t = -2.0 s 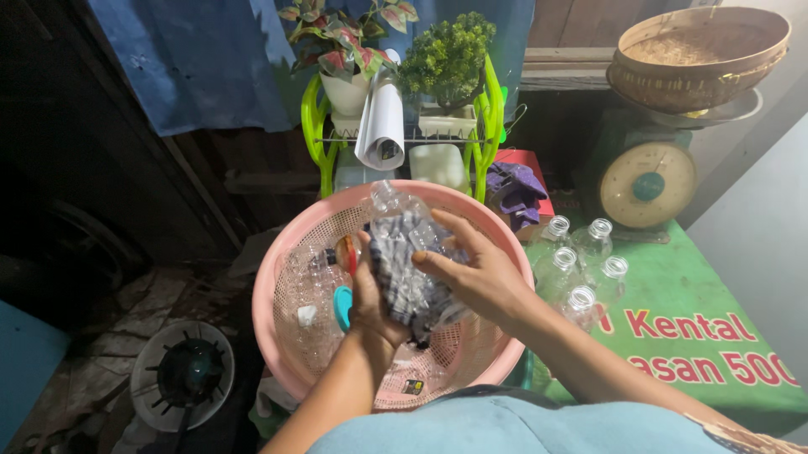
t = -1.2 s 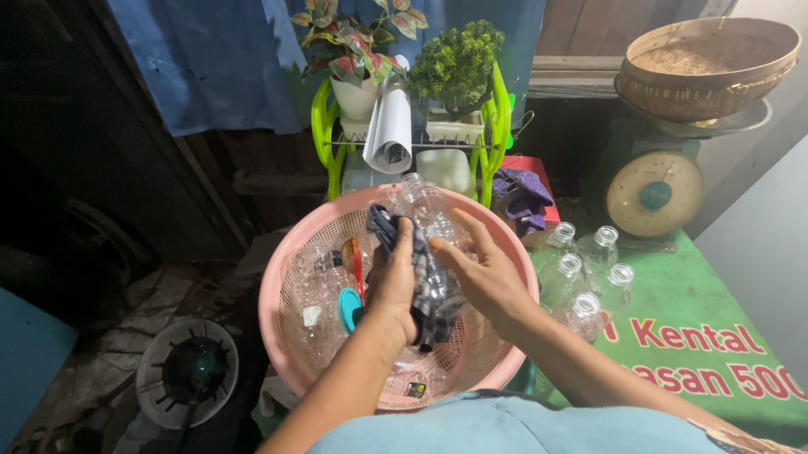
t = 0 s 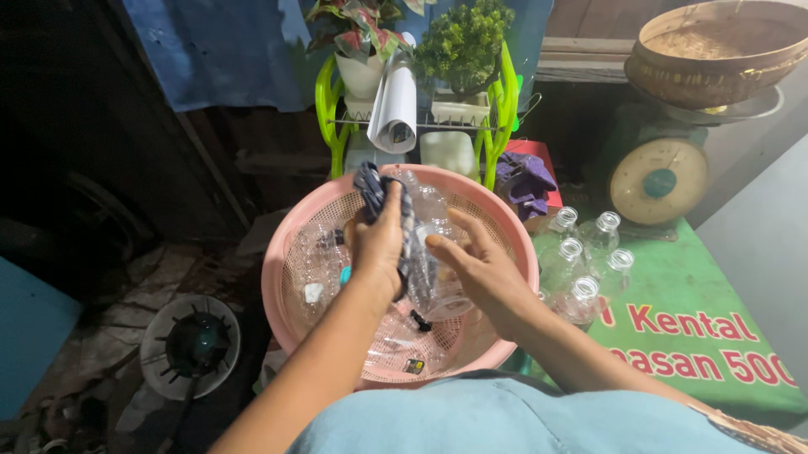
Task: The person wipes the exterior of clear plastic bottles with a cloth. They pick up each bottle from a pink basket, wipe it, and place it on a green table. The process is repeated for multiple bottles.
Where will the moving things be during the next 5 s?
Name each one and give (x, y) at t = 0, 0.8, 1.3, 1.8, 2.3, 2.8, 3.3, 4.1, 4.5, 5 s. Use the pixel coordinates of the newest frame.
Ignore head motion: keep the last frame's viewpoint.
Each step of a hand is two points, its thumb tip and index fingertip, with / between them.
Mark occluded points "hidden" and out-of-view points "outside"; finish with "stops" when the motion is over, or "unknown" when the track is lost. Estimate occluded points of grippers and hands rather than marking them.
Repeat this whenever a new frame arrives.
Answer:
blue and white plaid cloth: (394, 227) (413, 254) (372, 223) (398, 235) (413, 246) (397, 229) (430, 244) (455, 233) (458, 237) (426, 249)
clear plastic bottle: (427, 250) (438, 244) (420, 259) (430, 235) (439, 227) (435, 240) (452, 226) (473, 220) (478, 219) (453, 227)
left hand: (395, 179)/(401, 192) (415, 215)/(421, 233) (391, 189)/(395, 195) (418, 196)/(418, 198) (420, 195)/(424, 203) (420, 192)/(422, 203) (446, 203)/(445, 211) (485, 252)/(438, 198) (469, 253)/(446, 201) (431, 209)/(436, 234)
right hand: (434, 242)/(447, 213) (455, 230)/(453, 210) (450, 238)/(428, 236) (434, 240)/(450, 201) (450, 222)/(456, 194) (462, 219)/(442, 228) (469, 207)/(454, 195) (482, 187)/(457, 194) (487, 193)/(459, 199) (467, 214)/(470, 200)

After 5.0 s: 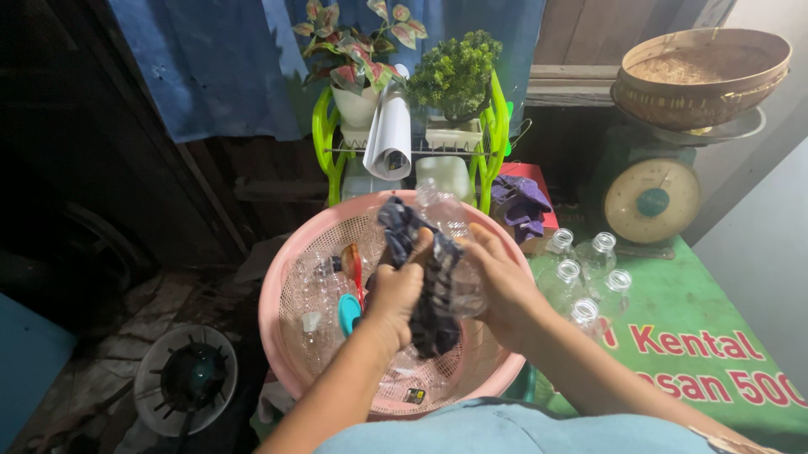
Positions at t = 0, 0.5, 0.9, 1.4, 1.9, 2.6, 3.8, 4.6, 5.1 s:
blue and white plaid cloth: (424, 275) (388, 249) (385, 253) (386, 254) (386, 259) (421, 312) (427, 288) (528, 284) (554, 278)
clear plastic bottle: (451, 252) (439, 302) (440, 313) (442, 304) (440, 298) (449, 209) (500, 239) (697, 246) (679, 297)
left hand: (428, 236)/(434, 260) (373, 224)/(392, 223) (390, 227)/(395, 233) (376, 235)/(389, 236) (388, 235)/(394, 243) (398, 261)/(421, 265) (437, 261)/(449, 268) (507, 238)/(526, 238) (531, 230)/(554, 237)
right hand: (464, 240)/(467, 226) (459, 268)/(423, 276) (450, 292)/(439, 269) (463, 266)/(431, 282) (436, 331)/(448, 265) (446, 265)/(462, 208) (521, 193)/(539, 156) (747, 220)/(748, 177) (722, 278)/(703, 240)

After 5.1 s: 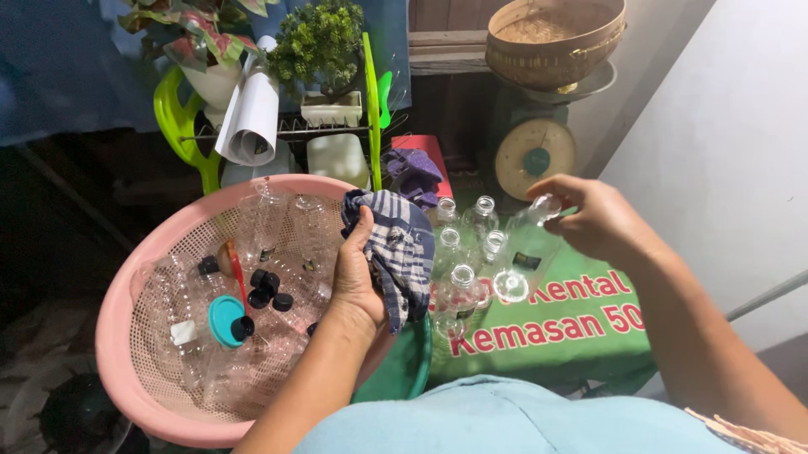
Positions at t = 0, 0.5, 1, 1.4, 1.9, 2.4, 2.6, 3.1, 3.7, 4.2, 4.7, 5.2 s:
blue and white plaid cloth: (396, 250) (402, 249) (403, 251) (401, 254) (395, 251) (330, 268) (255, 280) (134, 307) (96, 304) (108, 304) (158, 292) (191, 277)
clear plastic bottle: (526, 250) (509, 281) (507, 303) (500, 305) stops
clear plastic bottle: (246, 381) (246, 381) (246, 381) (246, 381) (246, 381) (246, 381) (246, 381) (224, 390) (217, 387) (238, 339) (223, 255) (266, 236)
left hand: (366, 204)/(396, 208) (377, 202)/(404, 208) (376, 207)/(405, 212) (373, 210)/(401, 215) (363, 208)/(392, 211) (272, 224)/(316, 222) (188, 243)/(238, 235) (55, 270)/(120, 258) (17, 263)/(90, 255) (42, 257)/(103, 252) (109, 245)/(150, 245) (136, 236)/(179, 231)
right hand: (547, 229)/(532, 195) (527, 261)/(509, 233) (527, 284)/(506, 259) (526, 286)/(502, 265) (501, 268)/(491, 239) (369, 257)/(364, 235) (331, 289)/(329, 270) (250, 382)/(235, 348) (237, 400)/(217, 368) (247, 355)/(237, 287) (249, 241)/(282, 182) (280, 218)/(311, 164)

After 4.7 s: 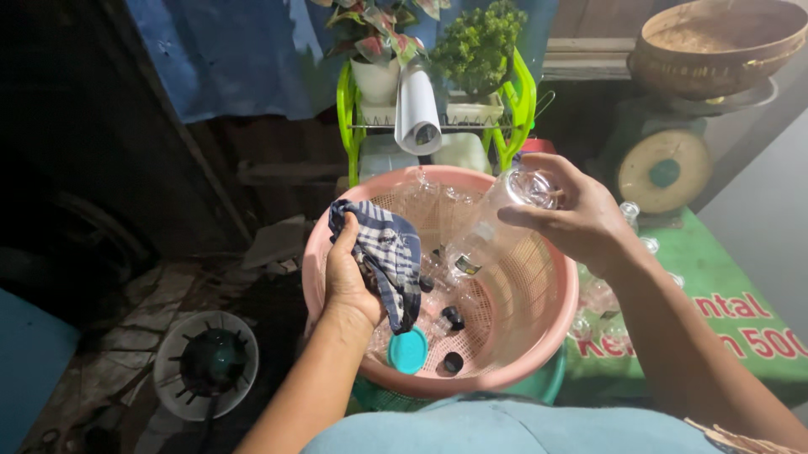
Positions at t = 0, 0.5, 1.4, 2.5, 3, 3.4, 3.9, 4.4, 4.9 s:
blue and white plaid cloth: (383, 256) (414, 245) (440, 233) (459, 243) (498, 243) (531, 207) (519, 249) (522, 228) (515, 254)
clear plastic bottle: (492, 224) (544, 208) (510, 216) (534, 274) (495, 276) (479, 297) (489, 295) (506, 271) (512, 269)
left hand: (351, 210)/(376, 214) (380, 204)/(404, 203) (425, 187)/(447, 188) (475, 211)/(481, 213) (431, 206)/(464, 221) (411, 219)/(465, 224) (417, 224)/(454, 216) (447, 194)/(474, 220) (445, 187)/(465, 199)
right hand: (503, 215)/(518, 164) (526, 196)/(540, 149) (512, 253)/(497, 202) (503, 219)/(495, 214) (512, 197)/(502, 189) (560, 136)/(549, 124) (456, 299)/(439, 263) (524, 184)/(523, 174) (532, 174)/(514, 168)

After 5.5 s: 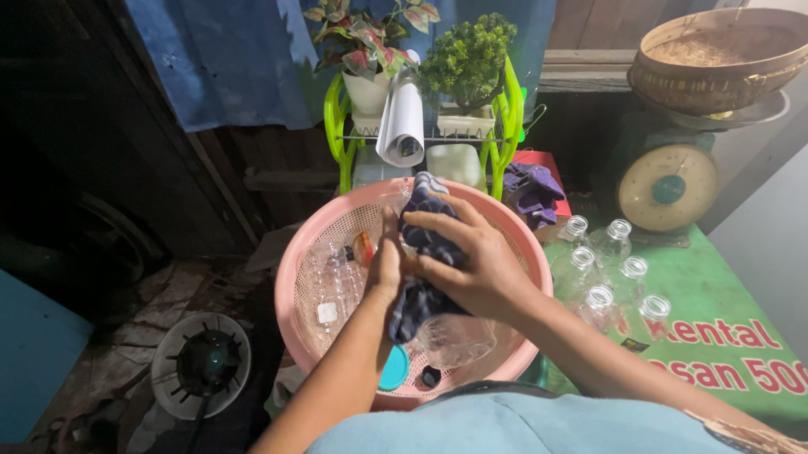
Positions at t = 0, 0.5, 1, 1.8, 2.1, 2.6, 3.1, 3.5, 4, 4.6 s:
blue and white plaid cloth: (427, 259) (441, 260) (425, 261) (430, 296) (442, 234) (441, 323) (432, 234) (430, 303) (431, 226) (434, 252)
clear plastic bottle: (439, 288) (431, 281) (434, 284) (444, 300) (451, 317) (446, 310) (444, 305) (429, 287) (439, 294) (435, 284)
left hand: (388, 194)/(436, 208) (375, 209)/(406, 214) (384, 198)/(395, 221) (396, 219)/(441, 243) (421, 229)/(469, 254) (389, 231)/(441, 246) (409, 222)/(443, 222) (373, 218)/(419, 232) (387, 215)/(435, 221) (378, 227)/(432, 222)
right hand: (417, 267)/(411, 219) (436, 237)/(434, 224) (404, 304)/(411, 217) (419, 333)/(414, 293) (425, 252)/(431, 221) (437, 358)/(432, 328) (417, 241)/(421, 220) (423, 340)/(421, 304) (419, 230)/(420, 213) (426, 271)/(426, 242)

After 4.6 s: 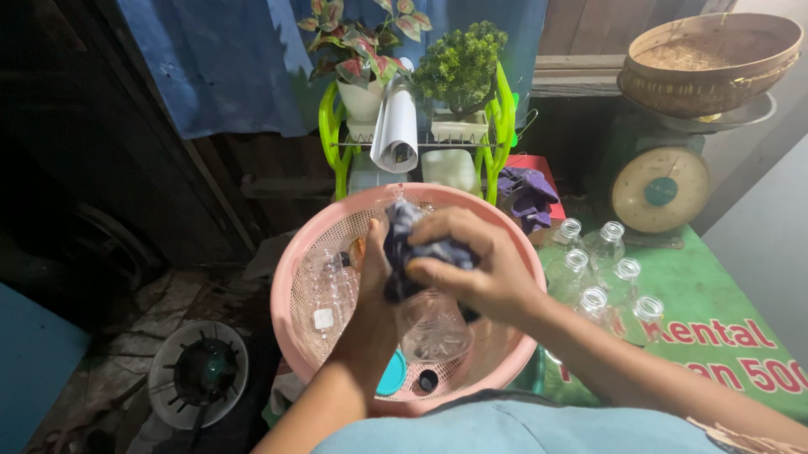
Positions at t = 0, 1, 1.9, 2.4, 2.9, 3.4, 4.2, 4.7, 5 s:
blue and white plaid cloth: (423, 256) (416, 295) (413, 283) (429, 216) (407, 299) (441, 216) (420, 242) (414, 248) (402, 275)
clear plastic bottle: (427, 288) (421, 282) (412, 283) (423, 286) (417, 279) (427, 289) (412, 289) (413, 288) (411, 282)
left hand: (368, 233)/(422, 227) (373, 220)/(423, 238) (366, 229)/(422, 238) (392, 223)/(435, 238) (375, 237)/(411, 243) (404, 226)/(441, 234) (413, 257)/(422, 233) (376, 238)/(416, 236) (369, 231)/(401, 229)
right hand: (416, 275)/(415, 247) (408, 328)/(407, 294) (408, 311)/(410, 278) (411, 215)/(415, 197) (399, 333)/(399, 295) (426, 207)/(424, 195) (414, 253)/(418, 229) (402, 262)/(407, 237) (392, 313)/(392, 276)

